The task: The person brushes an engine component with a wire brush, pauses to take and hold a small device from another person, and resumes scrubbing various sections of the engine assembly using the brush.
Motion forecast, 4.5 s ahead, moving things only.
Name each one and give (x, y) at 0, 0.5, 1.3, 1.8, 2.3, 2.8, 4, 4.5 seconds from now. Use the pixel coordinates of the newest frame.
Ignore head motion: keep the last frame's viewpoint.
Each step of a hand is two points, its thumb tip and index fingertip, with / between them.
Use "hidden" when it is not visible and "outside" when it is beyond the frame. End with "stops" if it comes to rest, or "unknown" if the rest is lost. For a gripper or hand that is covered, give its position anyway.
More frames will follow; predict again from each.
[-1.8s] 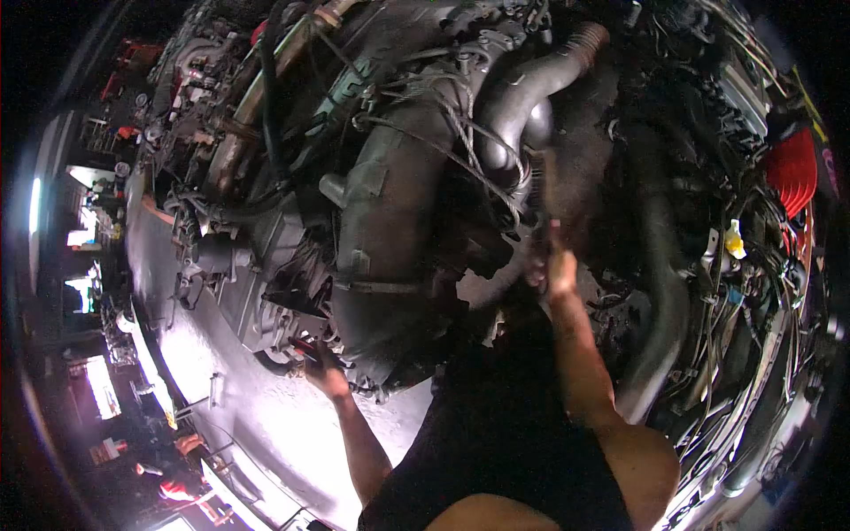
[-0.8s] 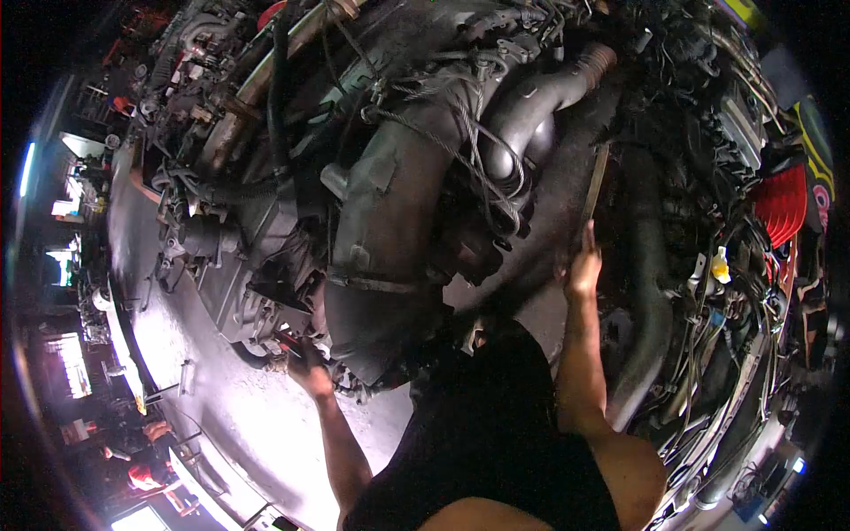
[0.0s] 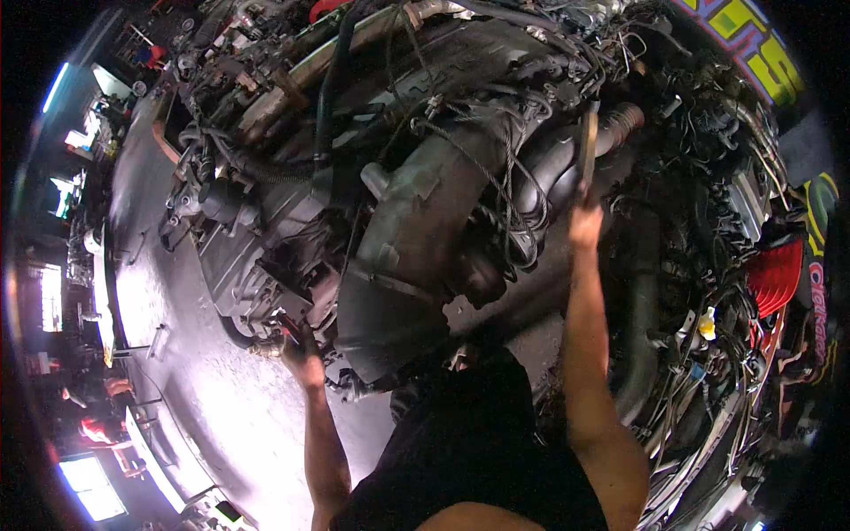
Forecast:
wooden wire brush: (587, 157) (519, 104) (551, 89) (544, 95) (553, 79) (559, 83) (220, 334) (188, 370)
small red and black tool: (291, 329) (292, 331) (291, 333) (289, 331) (289, 333) (298, 331) (279, 344) hidden
left hand: (304, 322)/(303, 322) (306, 324)/(307, 328) (301, 323)/(302, 326) (302, 324)/(304, 327) (302, 325)/(302, 327) (303, 331)/(308, 330) (288, 338)/(292, 338) (219, 451)/(233, 471)
right hand: (577, 190)/(583, 183) (544, 147)/(548, 138) (579, 109)/(585, 91) (562, 108)/(572, 97) (582, 112)/(578, 100) (587, 110)/(587, 102) (259, 397)/(265, 382) (244, 406)/(250, 394)

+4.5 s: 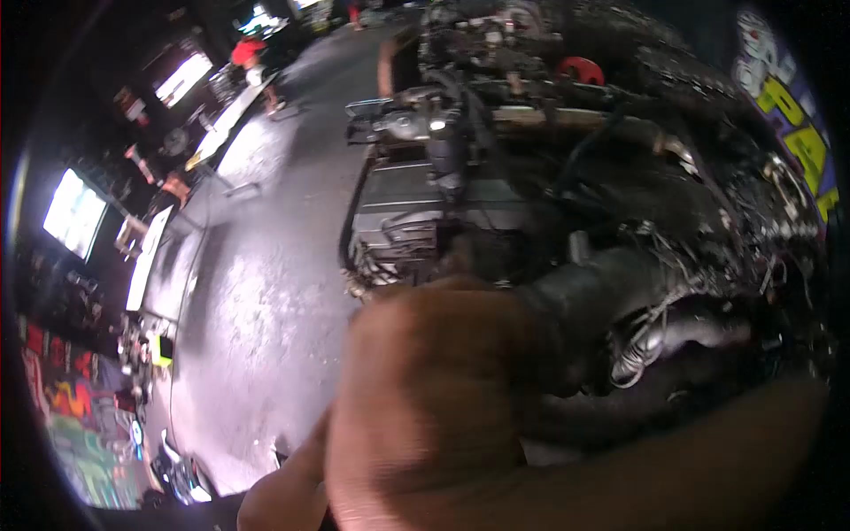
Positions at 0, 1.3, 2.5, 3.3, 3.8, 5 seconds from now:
wooden wire brush: (460, 259) (331, 224) (411, 217) (397, 309) (334, 329) (324, 236)
small red and black tool: hidden (422, 299) (423, 291) (328, 323) (295, 345) (252, 320)
left hand: (516, 351)/(531, 375) (431, 305)/(429, 301) (422, 303)/(420, 274) (332, 329)/(335, 326) (305, 353)/(305, 350) (259, 319)/(257, 324)
right hand: (503, 329)/(508, 324) (414, 310)/(425, 309) (413, 264)/(431, 236) (383, 355)/(408, 360) (336, 361)/(352, 347) (313, 265)/(319, 268)

